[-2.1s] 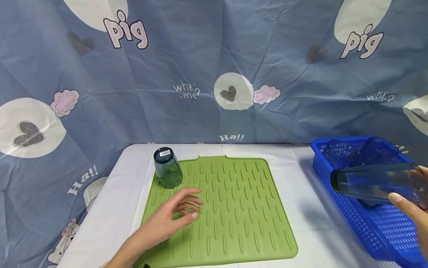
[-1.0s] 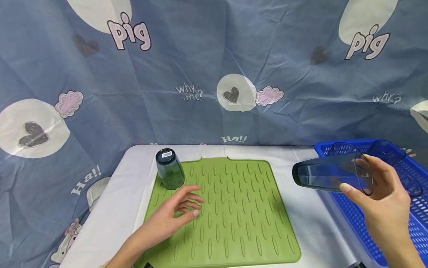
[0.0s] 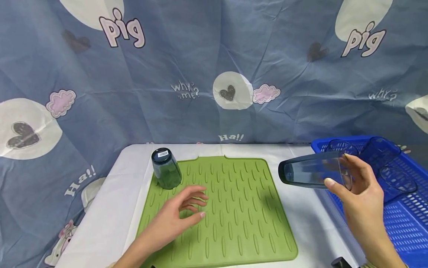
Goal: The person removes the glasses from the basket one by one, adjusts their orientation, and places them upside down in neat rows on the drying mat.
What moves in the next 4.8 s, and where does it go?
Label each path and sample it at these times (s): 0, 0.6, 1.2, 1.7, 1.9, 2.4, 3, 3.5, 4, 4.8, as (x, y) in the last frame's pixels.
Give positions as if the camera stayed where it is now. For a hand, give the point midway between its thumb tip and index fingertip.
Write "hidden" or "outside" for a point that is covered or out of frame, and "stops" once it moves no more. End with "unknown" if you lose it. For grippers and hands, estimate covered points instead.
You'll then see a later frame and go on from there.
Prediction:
tall blue-tinted glass: (314, 171) (297, 178) (282, 185) (268, 193) (263, 198) (249, 212) (242, 221) (239, 221) (238, 218) (234, 212)
left hand: (202, 201) (212, 212) (216, 212) (214, 210) (214, 211) (218, 216) (223, 221) (221, 220) (217, 217) (211, 211)
right hand: (330, 168) (313, 174) (298, 181) (287, 190) (281, 194) (267, 208) (259, 215) (256, 215) (254, 214) (255, 209)

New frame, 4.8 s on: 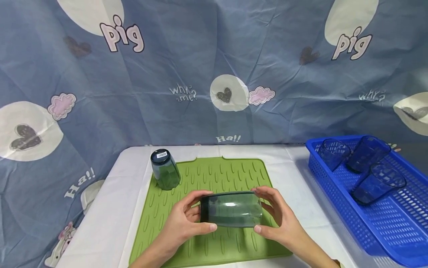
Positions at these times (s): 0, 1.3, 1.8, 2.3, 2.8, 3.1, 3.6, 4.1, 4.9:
tall blue-tinted glass: (231, 209) (207, 188) (200, 185) (191, 184) (193, 180) (197, 176) (202, 169) (209, 167) (214, 165)
left hand: (209, 209) (186, 185) (181, 184) (176, 182) (184, 176) (191, 172) (195, 161) (203, 159) (209, 159)
right hand: (252, 206) (266, 198) (271, 195) (270, 195) (270, 194) (269, 195) (269, 195) (270, 193) (271, 192)

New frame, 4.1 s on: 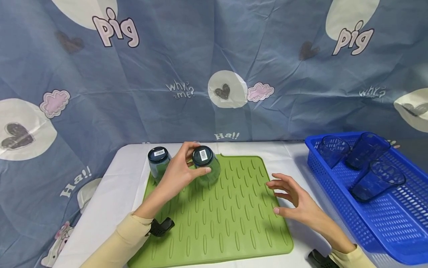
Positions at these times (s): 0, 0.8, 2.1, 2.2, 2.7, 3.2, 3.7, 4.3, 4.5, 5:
tall blue-tinted glass: (207, 165) (212, 164) (216, 164) stops
left hand: (201, 157) (207, 157) (214, 153) (214, 153) (208, 150) (197, 157) (191, 171) (194, 195) (196, 199) (207, 215)
right hand: (269, 191) (270, 190) (269, 189) (269, 189) (270, 188) (269, 189) (269, 189) (270, 188) (272, 187) (277, 187)

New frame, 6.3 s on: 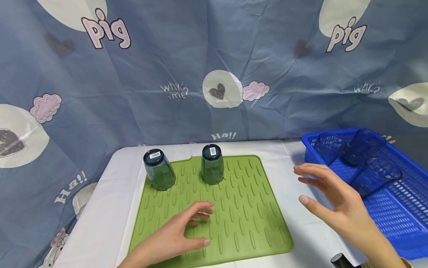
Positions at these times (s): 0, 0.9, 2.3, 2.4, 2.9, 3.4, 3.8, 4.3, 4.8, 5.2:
tall blue-tinted glass: (374, 176) (374, 176) (374, 176) (374, 176) (374, 176) (374, 176) (374, 176) (375, 177) (376, 175) (383, 167)
left hand: (208, 222) (204, 216) (209, 221) (209, 221) (209, 221) (209, 228) (210, 231) (210, 229) (209, 230) (206, 225)
right hand: (297, 185) (329, 175) (350, 145) (352, 146) (360, 147) (370, 155) (369, 163) (370, 167) (371, 164) (385, 153)

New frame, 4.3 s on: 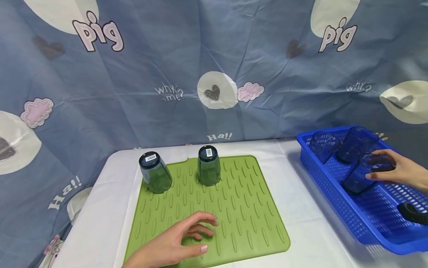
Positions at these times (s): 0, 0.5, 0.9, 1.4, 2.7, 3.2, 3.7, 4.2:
tall blue-tinted glass: (367, 174) (369, 172) (375, 164) (381, 154) (367, 145) (341, 147) (313, 156) (297, 160)
left hand: (207, 230) (207, 231) (204, 227) (201, 218) (198, 208) (196, 204) stops
right hand: (363, 164) (364, 161) (377, 151) (385, 143) (381, 139) (359, 143) (327, 151) (311, 158)

